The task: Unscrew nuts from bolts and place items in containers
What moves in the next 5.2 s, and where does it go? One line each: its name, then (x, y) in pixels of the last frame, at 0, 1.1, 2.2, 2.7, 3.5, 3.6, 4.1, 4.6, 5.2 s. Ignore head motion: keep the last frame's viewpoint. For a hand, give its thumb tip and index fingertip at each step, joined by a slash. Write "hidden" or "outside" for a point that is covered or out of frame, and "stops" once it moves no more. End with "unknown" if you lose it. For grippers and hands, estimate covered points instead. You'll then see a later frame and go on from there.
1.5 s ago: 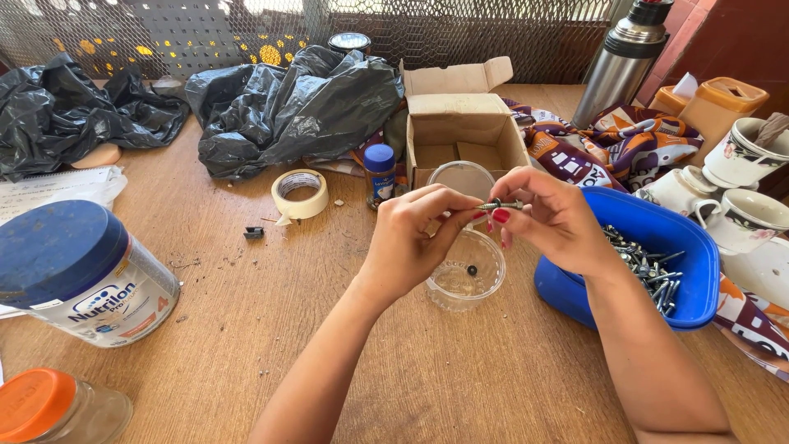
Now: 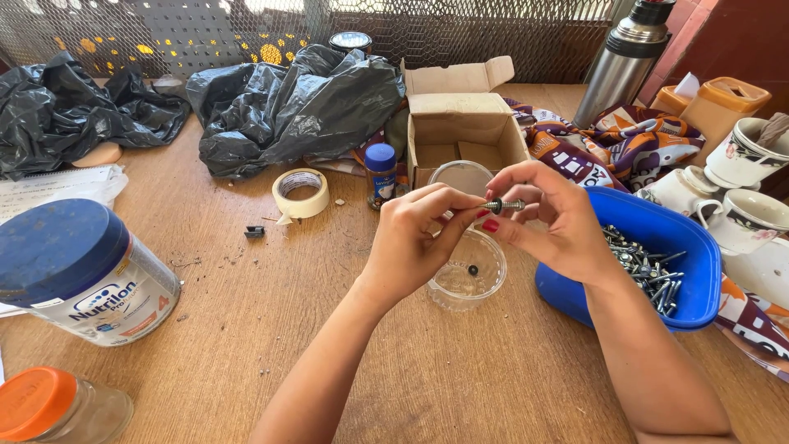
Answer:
silver bolt: (504, 206) (486, 200) (490, 209) (486, 202) (486, 202) (483, 204) (481, 201) (488, 207) (483, 202)
small black nut: (496, 206) (478, 200) (476, 209) (472, 203) (472, 202) (472, 205) (471, 202) (476, 209) (471, 205)
left hand: (477, 209)/(483, 206) (488, 221)/(482, 175) (479, 216)/(486, 198) (475, 211)/(481, 192) (475, 212)/(479, 192) (477, 215)/(480, 195) (473, 212)/(479, 191) (479, 216)/(485, 198) (473, 213)/(479, 195)
right hand: (488, 224)/(492, 184) (508, 190)/(496, 222) (507, 185)/(506, 228) (490, 209)/(497, 194) (489, 211)/(497, 192) (494, 209)/(493, 192) (494, 198)/(486, 196) (505, 186)/(496, 228) (497, 204)/(492, 192)

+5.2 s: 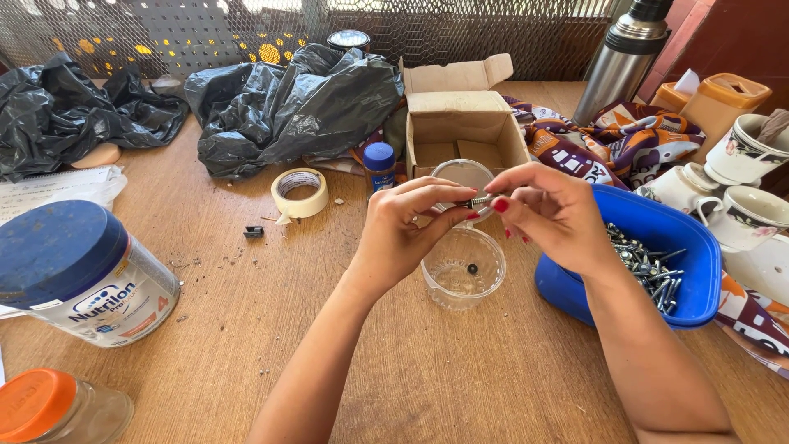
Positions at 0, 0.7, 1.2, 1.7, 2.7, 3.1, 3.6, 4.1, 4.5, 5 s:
silver bolt: (481, 201) (484, 195) (481, 197) (482, 196) (518, 140) (482, 156) (502, 163) stops
small black nut: (470, 203) (468, 199) (469, 201) (467, 198) (463, 264) hidden hidden hidden hidden (448, 263)
silver bolt: hidden hidden hidden hidden hidden hidden hidden hidden (520, 221) (475, 210)
left hand: (472, 212)/(478, 194) (469, 208)/(475, 189) (471, 210)/(477, 190) (467, 207)/(474, 186) (453, 268)/(462, 267) (463, 276)/(466, 264) (462, 266)/(465, 250) (465, 263)/(470, 250) (504, 251)/(496, 227) (474, 228)/(473, 212)
right hand: (496, 203)/(491, 191) (498, 201)/(492, 180) (501, 194)/(490, 190) (500, 193)/(479, 196) (527, 139)/(522, 130) (499, 150)/(494, 137) (574, 209)/(570, 206) (584, 229)/(574, 228) (546, 230)/(526, 224) (479, 219)/(472, 199)

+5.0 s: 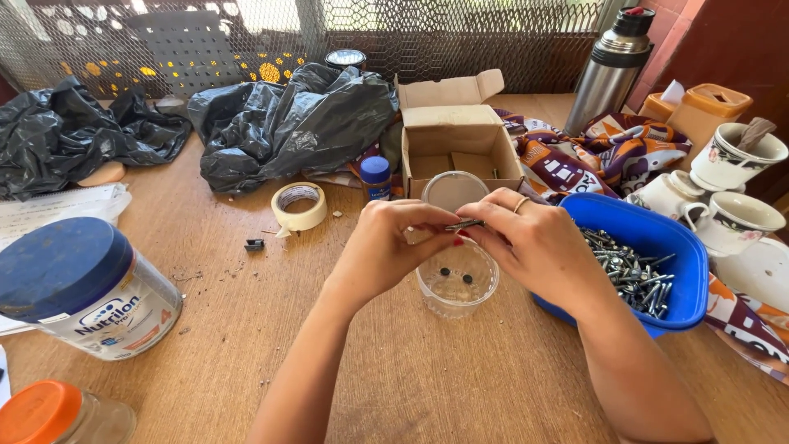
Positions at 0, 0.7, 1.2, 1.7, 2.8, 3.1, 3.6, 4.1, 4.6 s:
silver bolt: (464, 224) (473, 214) (478, 218) (481, 221) (479, 233) (483, 225) (483, 225) (484, 235) (479, 225)
left hand: (463, 242)/(462, 227) (452, 220)/(456, 213) (459, 226)/(461, 219) (461, 227)/(463, 221) (469, 238)/(470, 230) (465, 232)/(465, 226) (463, 232)/(464, 224) (472, 239)/(472, 233) (458, 230)/(461, 224)
right hand: (468, 233)/(461, 214) (485, 227)/(483, 198) (490, 226)/(485, 191) (489, 227)/(483, 210) (487, 225)/(484, 242) (481, 240)/(484, 203) (484, 235)/(486, 212) (491, 217)/(497, 264) (485, 236)/(487, 215)

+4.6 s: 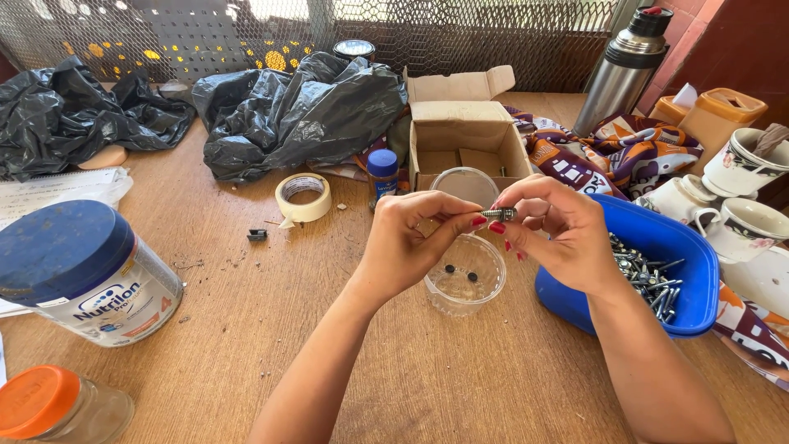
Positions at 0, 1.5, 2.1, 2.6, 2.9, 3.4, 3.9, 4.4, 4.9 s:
left hand: (477, 218)/(481, 212) (484, 220)/(486, 214) (480, 219)/(481, 212) (483, 220)/(485, 214) (492, 227)/(494, 221) (480, 219)/(482, 211) (494, 229)/(495, 222) stops
right hand: (501, 227)/(504, 206) (509, 215)/(498, 207) (501, 229)/(508, 192) (500, 222)/(495, 205) (507, 202)/(508, 255) (501, 226)/(504, 202) (512, 219)/(497, 226) (498, 234)/(501, 201) (510, 212)/(493, 224)

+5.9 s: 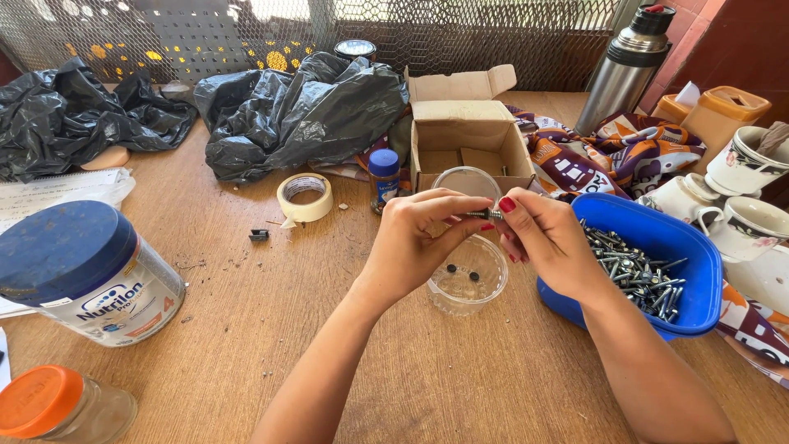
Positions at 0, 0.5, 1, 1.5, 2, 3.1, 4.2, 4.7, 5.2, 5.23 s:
right hand: (504, 200)/(505, 243) (501, 216)/(493, 203) (502, 212)/(488, 215) (513, 197)/(505, 234) (500, 224)/(502, 203) (516, 193)/(492, 213) (505, 196)/(495, 228) (504, 204)/(492, 191) (497, 214)/(493, 203) (497, 215)/(496, 203)

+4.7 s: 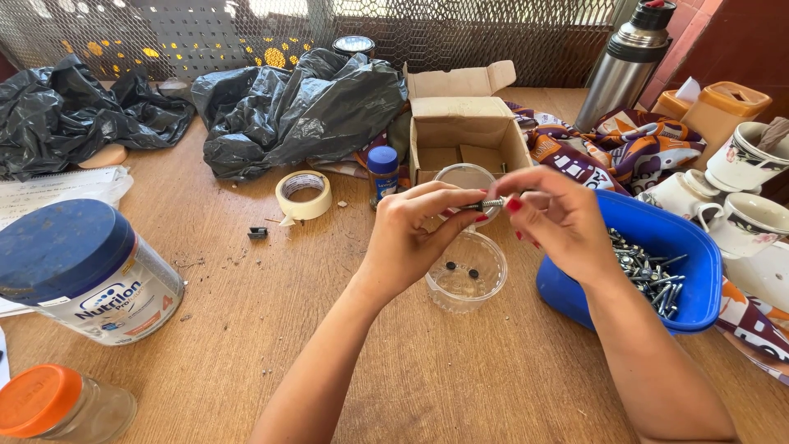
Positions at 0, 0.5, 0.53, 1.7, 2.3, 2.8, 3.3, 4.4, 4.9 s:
right hand: (504, 200)/(492, 188) (497, 211)/(493, 200) (497, 211)/(496, 199) (505, 209)/(494, 199) (498, 213)/(500, 197) (513, 188)/(500, 229) (498, 212)/(498, 189) (506, 192)/(493, 220) (503, 207)/(501, 191)

